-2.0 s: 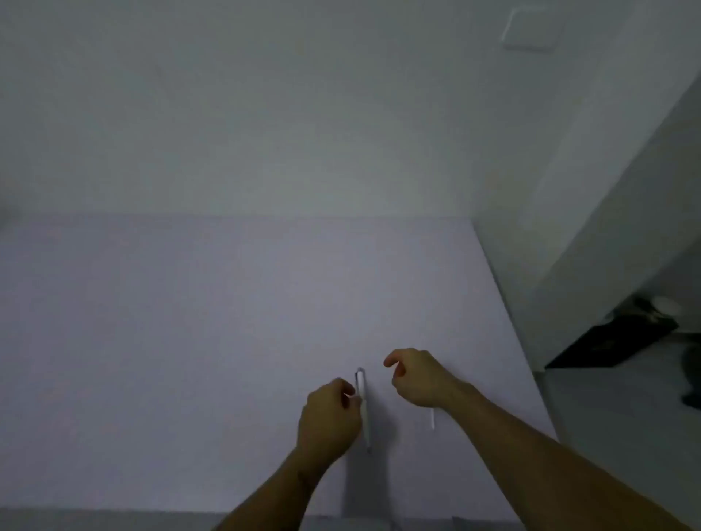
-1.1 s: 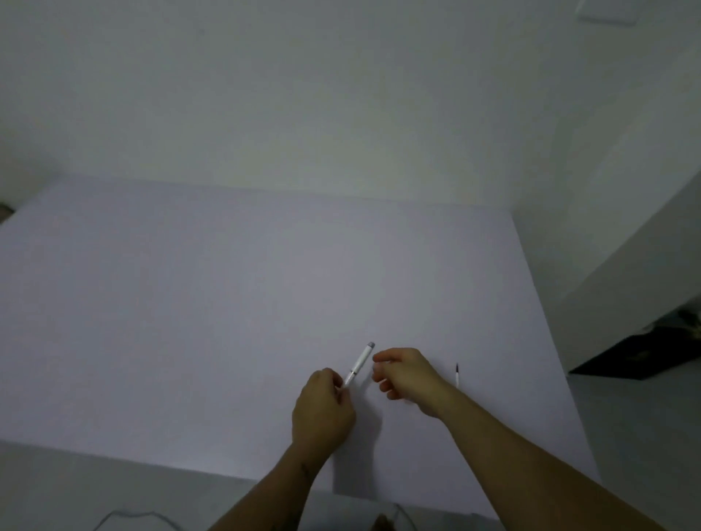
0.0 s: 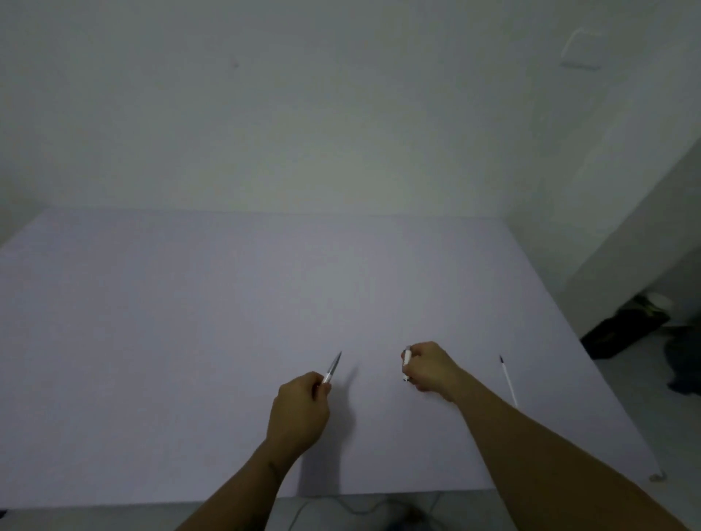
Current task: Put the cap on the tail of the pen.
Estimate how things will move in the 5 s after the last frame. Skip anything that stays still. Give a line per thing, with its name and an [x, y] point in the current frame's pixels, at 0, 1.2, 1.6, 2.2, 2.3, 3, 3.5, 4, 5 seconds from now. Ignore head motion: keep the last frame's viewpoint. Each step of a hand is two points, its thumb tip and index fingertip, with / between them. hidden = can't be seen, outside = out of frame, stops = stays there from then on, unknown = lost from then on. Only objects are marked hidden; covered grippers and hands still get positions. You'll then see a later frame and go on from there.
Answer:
white pen barrel: [326, 380] [362, 367] [340, 373] [334, 377] [335, 377] [343, 372] [336, 371] [333, 366] [327, 370]
silver pen tip cone: [334, 362] [372, 347] [352, 353] [346, 356] [348, 356] [358, 354] [351, 349] [348, 344] [342, 347]
left hand: [325, 381]/[328, 396] [366, 374]/[360, 376] [335, 377]/[346, 384] [329, 380]/[339, 387] [328, 379]/[340, 385] [336, 374]/[344, 372] [334, 373]/[333, 380] [321, 366]/[336, 376] [314, 371]/[328, 378]
right hand: [412, 366]/[403, 369] [369, 345]/[368, 356] [349, 355]/[344, 357] [349, 359]/[336, 357] [347, 360]/[336, 357] [357, 357]/[348, 352] [351, 352]/[341, 346] [348, 349]/[339, 346] [337, 351]/[332, 352]

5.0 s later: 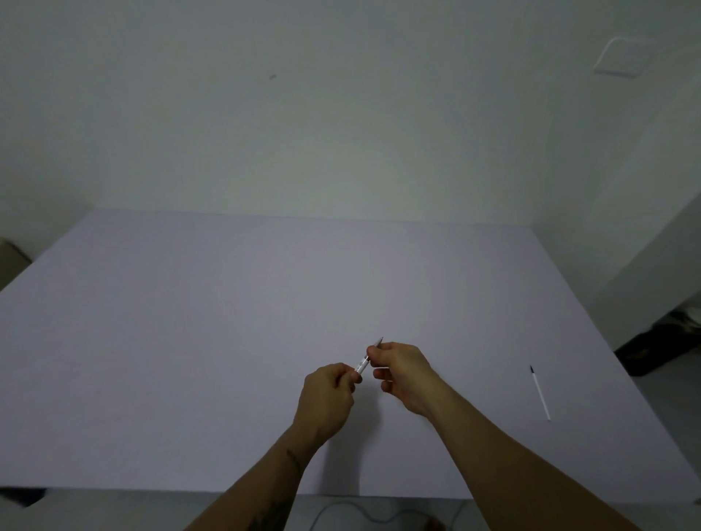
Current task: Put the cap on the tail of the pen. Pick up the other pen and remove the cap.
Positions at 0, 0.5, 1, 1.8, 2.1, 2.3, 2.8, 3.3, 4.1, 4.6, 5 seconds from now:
white pen barrel: [360, 370] [359, 371] [365, 374] [406, 371] [417, 378] [416, 384] [420, 383] [466, 364] [516, 379] [502, 379] [497, 379]
silver pen tip cone: [375, 348] [374, 350] [384, 350] [453, 348] [464, 376] [463, 374] hidden hidden hidden [465, 377] [465, 377]
clear refill with dark ink: hidden hidden hidden [413, 349] [416, 349] [414, 354] [425, 355] [515, 321] [560, 385] stops
white refill with black tip: [540, 393] [540, 393] [540, 393] [540, 393] [540, 393] [540, 393] [540, 393] [540, 393] [540, 393] [531, 379] [530, 383]
left hand: [346, 371]/[360, 378] [347, 373]/[361, 380] [353, 371]/[365, 380] [403, 375]/[407, 387] [417, 375]/[422, 388] [415, 380]/[419, 393] [420, 383]/[424, 397] [465, 369]/[466, 380] [517, 384]/[518, 395] [502, 384]/[504, 395] [497, 384]/[497, 395]
right hand: [370, 352]/[364, 353] [371, 358]/[360, 351] [376, 359]/[362, 353] [451, 356]/[452, 352] [462, 381]/[468, 375] [458, 379]/[468, 373] [423, 360]/[419, 360] [513, 323]/[507, 324] [562, 391]/[568, 391] [537, 395]/[537, 394] [535, 402]/[534, 398]

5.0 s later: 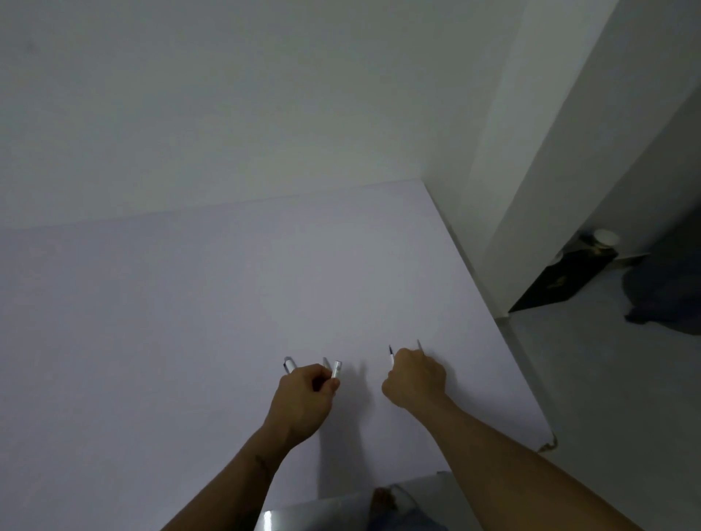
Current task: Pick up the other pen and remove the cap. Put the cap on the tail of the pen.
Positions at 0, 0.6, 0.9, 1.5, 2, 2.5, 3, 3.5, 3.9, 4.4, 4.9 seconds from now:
white pen barrel: [335, 372] [327, 360] [313, 364] [262, 371] [240, 377] [235, 380] [204, 385] [166, 395] [139, 400] [136, 407] [145, 408]
silver pen tip cone: [326, 363] [326, 363] [326, 363] [326, 363] [325, 362] [280, 342] [230, 330] [184, 367] [165, 367] [163, 381] [169, 383]
white refill with black tip: [392, 360] [353, 317] [323, 318] [262, 339] [236, 354] [240, 355] [214, 360] hidden hidden hidden hidden
left hand: [334, 378]/[335, 390] [325, 364]/[330, 373] [313, 368]/[318, 376] [261, 373]/[267, 380] [237, 379]/[245, 382] [233, 386]/[240, 388] [202, 393]/[209, 393] [163, 403]/[168, 401] [141, 405]/[138, 406] [139, 412]/[131, 414] [146, 416]/[137, 420]
right hand: [395, 379]/[397, 374] [356, 321]/[356, 329] [327, 320]/[325, 327] [265, 351]/[263, 354] [318, 365]/[328, 359] [279, 351]/[274, 342] [230, 330]/[226, 325] [181, 369]/[173, 364] [141, 366]/[153, 377] [148, 381]/[147, 387] [153, 380]/[157, 395]

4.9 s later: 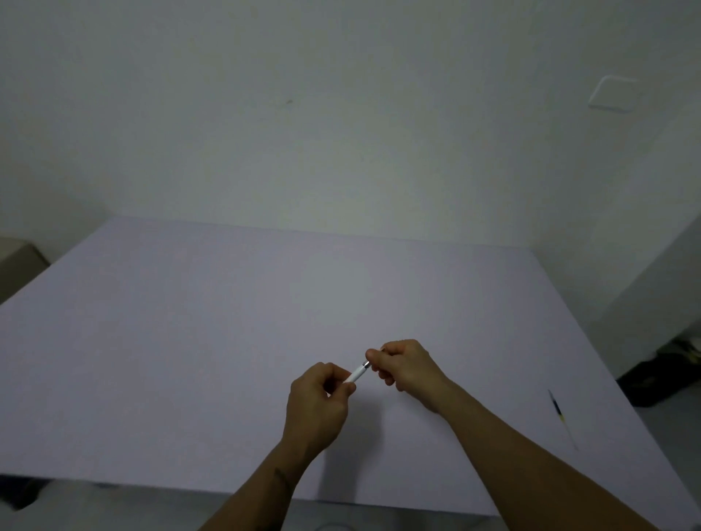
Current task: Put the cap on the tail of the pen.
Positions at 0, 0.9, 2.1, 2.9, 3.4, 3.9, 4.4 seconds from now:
white pen barrel: [355, 376] [362, 373] [361, 374] [368, 375] [370, 374] [370, 376] [363, 374]
silver pen tip cone: [370, 361] [378, 354] [376, 356] [382, 355] [385, 356] [384, 357] [375, 360]
left hand: [352, 383]/[351, 383] [359, 378]/[360, 382] [357, 382]/[359, 385] [366, 381]/[366, 386] [367, 382]/[366, 384] [367, 382]/[367, 385] [359, 383]/[361, 384]

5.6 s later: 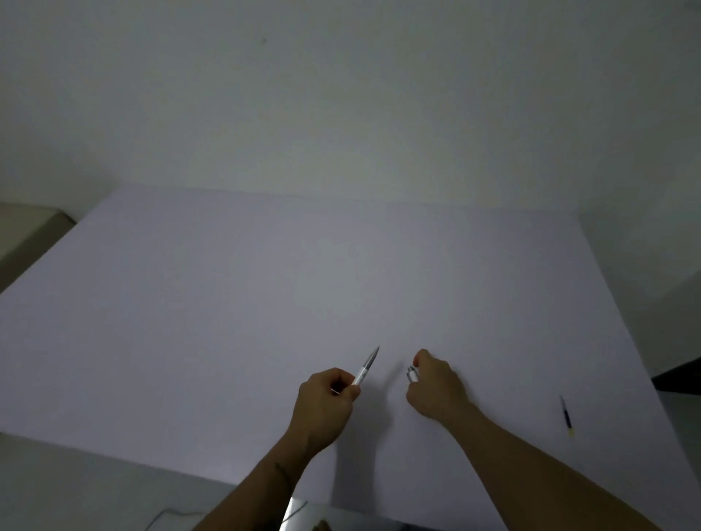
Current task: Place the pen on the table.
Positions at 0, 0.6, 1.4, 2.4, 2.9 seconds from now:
white pen barrel: [359, 378] [383, 348] [394, 339] [407, 356] [472, 396]
white pen cap with clip: [413, 374] [424, 307] [412, 313] [421, 318] [478, 349]
silver pen tip cone: [371, 357] [399, 331] hidden hidden hidden
left hand: [356, 384]/[359, 388] [385, 357]/[381, 356] [394, 348]/[393, 345] [407, 366]/[407, 361] [438, 389]/[449, 385]
right hand: [415, 383]/[417, 372] [424, 309]/[428, 302] [412, 313]/[406, 312] [413, 335]/[411, 336] [472, 367]/[473, 364]

